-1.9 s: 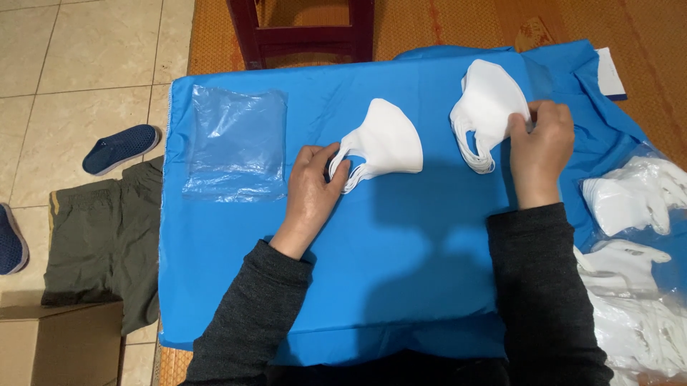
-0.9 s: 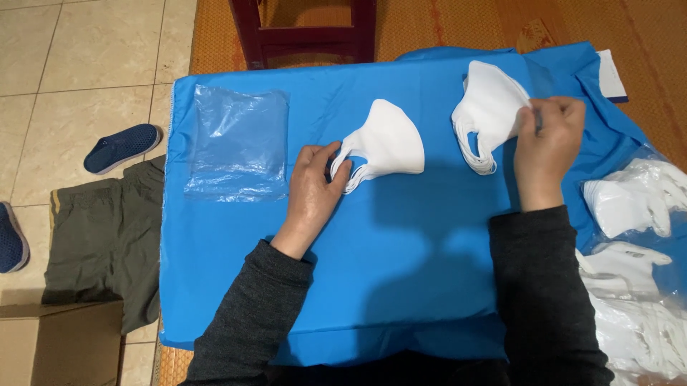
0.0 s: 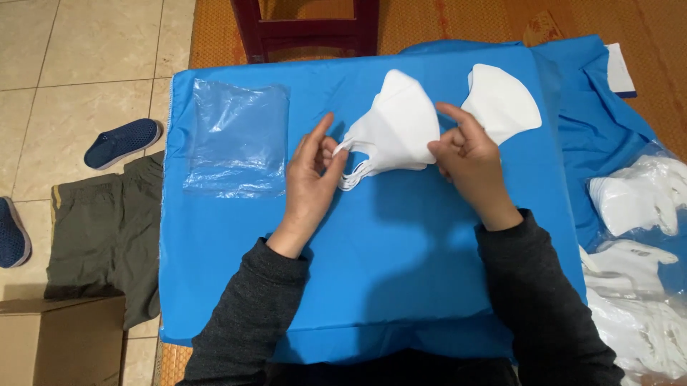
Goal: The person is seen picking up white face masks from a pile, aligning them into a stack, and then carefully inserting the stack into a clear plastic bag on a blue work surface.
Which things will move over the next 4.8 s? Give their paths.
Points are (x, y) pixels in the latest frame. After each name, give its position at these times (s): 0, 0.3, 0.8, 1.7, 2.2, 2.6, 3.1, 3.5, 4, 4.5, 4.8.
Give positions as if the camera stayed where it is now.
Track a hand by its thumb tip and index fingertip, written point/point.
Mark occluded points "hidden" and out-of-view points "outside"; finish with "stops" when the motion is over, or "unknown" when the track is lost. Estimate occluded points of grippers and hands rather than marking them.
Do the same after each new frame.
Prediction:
white face mask: (399, 124) (386, 135) (386, 134) (390, 135) (390, 135) (390, 135) hidden hidden hidden hidden hidden
white face mask: (501, 102) (501, 102) (501, 102) (497, 101) (500, 95) (442, 109) (397, 124) (388, 134) stops
left hand: (344, 156)/(330, 118) (340, 158)/(339, 134) (337, 159)/(340, 140) (348, 154)/(337, 131) (348, 154)/(337, 131) (355, 164)/(335, 111) (334, 151)/(318, 113) (338, 160)/(338, 133) (341, 162)/(339, 137) (350, 157)/(336, 131) (351, 157)/(337, 131)
right hand: (433, 143)/(439, 107) (421, 150)/(417, 127) (419, 150)/(410, 134) (504, 125)/(539, 94) (541, 103)/(542, 100) (478, 126)/(487, 115) (431, 141)/(435, 110) (423, 148)/(417, 129) (421, 149)/(410, 136) (517, 111)/(551, 79) (506, 118)/(539, 90)

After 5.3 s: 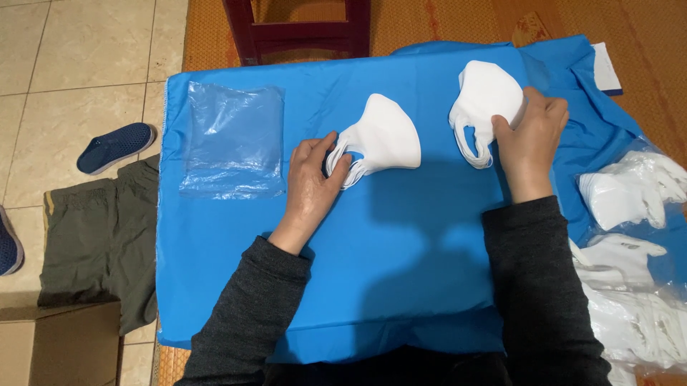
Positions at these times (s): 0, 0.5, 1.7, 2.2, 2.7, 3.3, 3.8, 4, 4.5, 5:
white face mask: (487, 100) (484, 100) (388, 128) (380, 133) (380, 133) (385, 134) stops
white face mask: hidden hidden (489, 102) (489, 102) (489, 102) (489, 102) (488, 102) (489, 100) (486, 101) (494, 79)
right hand: (497, 119)/(529, 88) (497, 120)/(525, 83) (425, 132)/(427, 108) (410, 140)/(402, 131) (416, 138)/(405, 130) (510, 112)/(542, 83) (505, 117)/(528, 93) (505, 118)/(529, 96) (508, 119)/(524, 87) (527, 99)/(529, 97)

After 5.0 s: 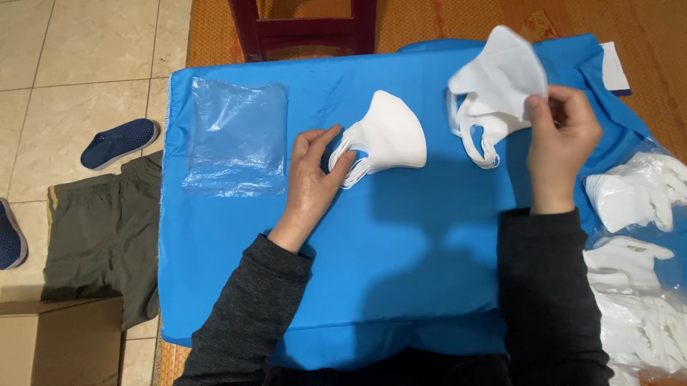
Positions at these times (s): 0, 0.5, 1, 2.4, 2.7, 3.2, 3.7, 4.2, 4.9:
white face mask: (501, 77) (405, 112) (388, 130) (390, 133) (390, 133) (390, 133) (390, 133) hidden hidden
white face mask: hidden (496, 103) (496, 103) (496, 103) (494, 103) (493, 101) (501, 87) (420, 124) (387, 132)
left hand: (351, 154)/(338, 125) (359, 164)/(340, 117) (340, 161)/(340, 132) (349, 158)/(337, 133) (349, 158)/(338, 132) (349, 158)/(339, 132) (353, 158)/(335, 126) (368, 178)/(342, 118) (340, 160)/(335, 133)
right hand: (535, 98)/(537, 96) (437, 137)/(446, 101) (420, 144)/(415, 121) (510, 121)/(535, 90) (511, 121)/(532, 91) (512, 121)/(531, 84) (535, 104)/(535, 100) (453, 139)/(453, 126) (421, 145)/(417, 123)

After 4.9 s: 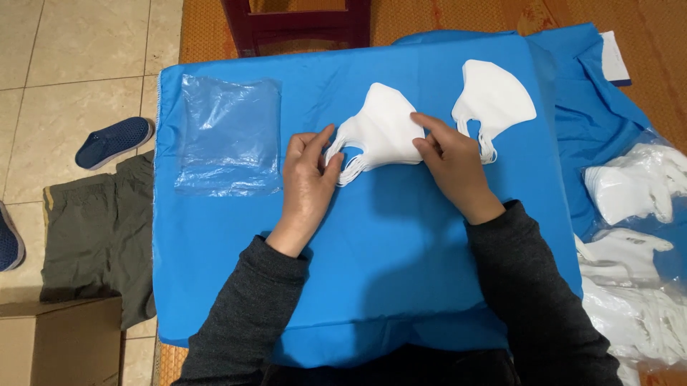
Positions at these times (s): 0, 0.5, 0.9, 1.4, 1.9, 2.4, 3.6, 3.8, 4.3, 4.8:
white face mask: (495, 98) (495, 98) (495, 98) (495, 98) (490, 97) (468, 97) (381, 128) stops
left hand: (336, 155)/(330, 128) (335, 157)/(335, 134) (343, 154)/(331, 127) (342, 153)/(331, 126) (342, 153)/(332, 127) (343, 153)/(323, 111) (344, 158)/(333, 128) (333, 156)/(333, 133) (344, 153)/(330, 128) (342, 151)/(331, 127)
right hand: (418, 139)/(414, 116) (418, 138)/(409, 126) (503, 110)/(528, 76) (506, 115)/(538, 78) (522, 110)/(527, 99) (502, 106)/(515, 103) (416, 137)/(405, 122) (418, 138)/(404, 128) (495, 106)/(509, 80) (500, 115)/(533, 76)

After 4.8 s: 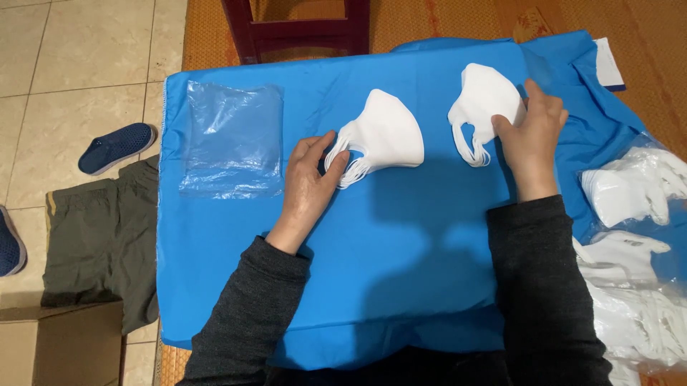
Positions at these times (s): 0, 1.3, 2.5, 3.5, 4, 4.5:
white face mask: (486, 101) (483, 100) (382, 127) (383, 131) stops
right hand: (497, 119)/(529, 81) (505, 117)/(521, 89) (417, 138)/(417, 113) (417, 143)/(402, 132) (477, 111)/(486, 86) (501, 120)/(527, 83)

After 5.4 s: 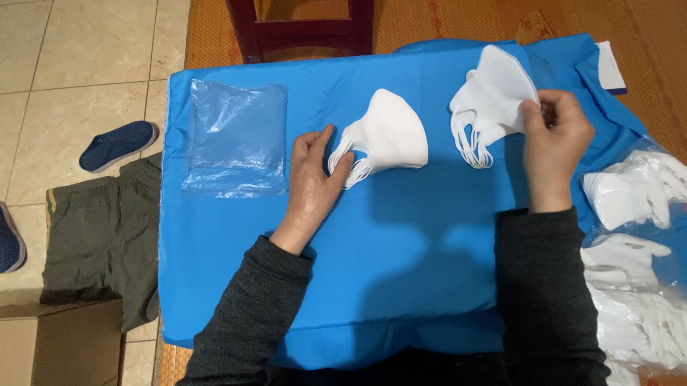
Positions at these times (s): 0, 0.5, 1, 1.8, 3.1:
white face mask: (499, 89) (421, 117) (391, 127) (383, 131) (389, 133)
left hand: (349, 156)/(330, 125) (368, 181)/(336, 114) (339, 154)/(336, 127) (335, 160)/(335, 135) (346, 157)/(335, 131)
right hand: (530, 104)/(533, 98) (449, 137)/(460, 106) (425, 139)/(425, 114) (419, 143)/(407, 134) (503, 124)/(526, 92)

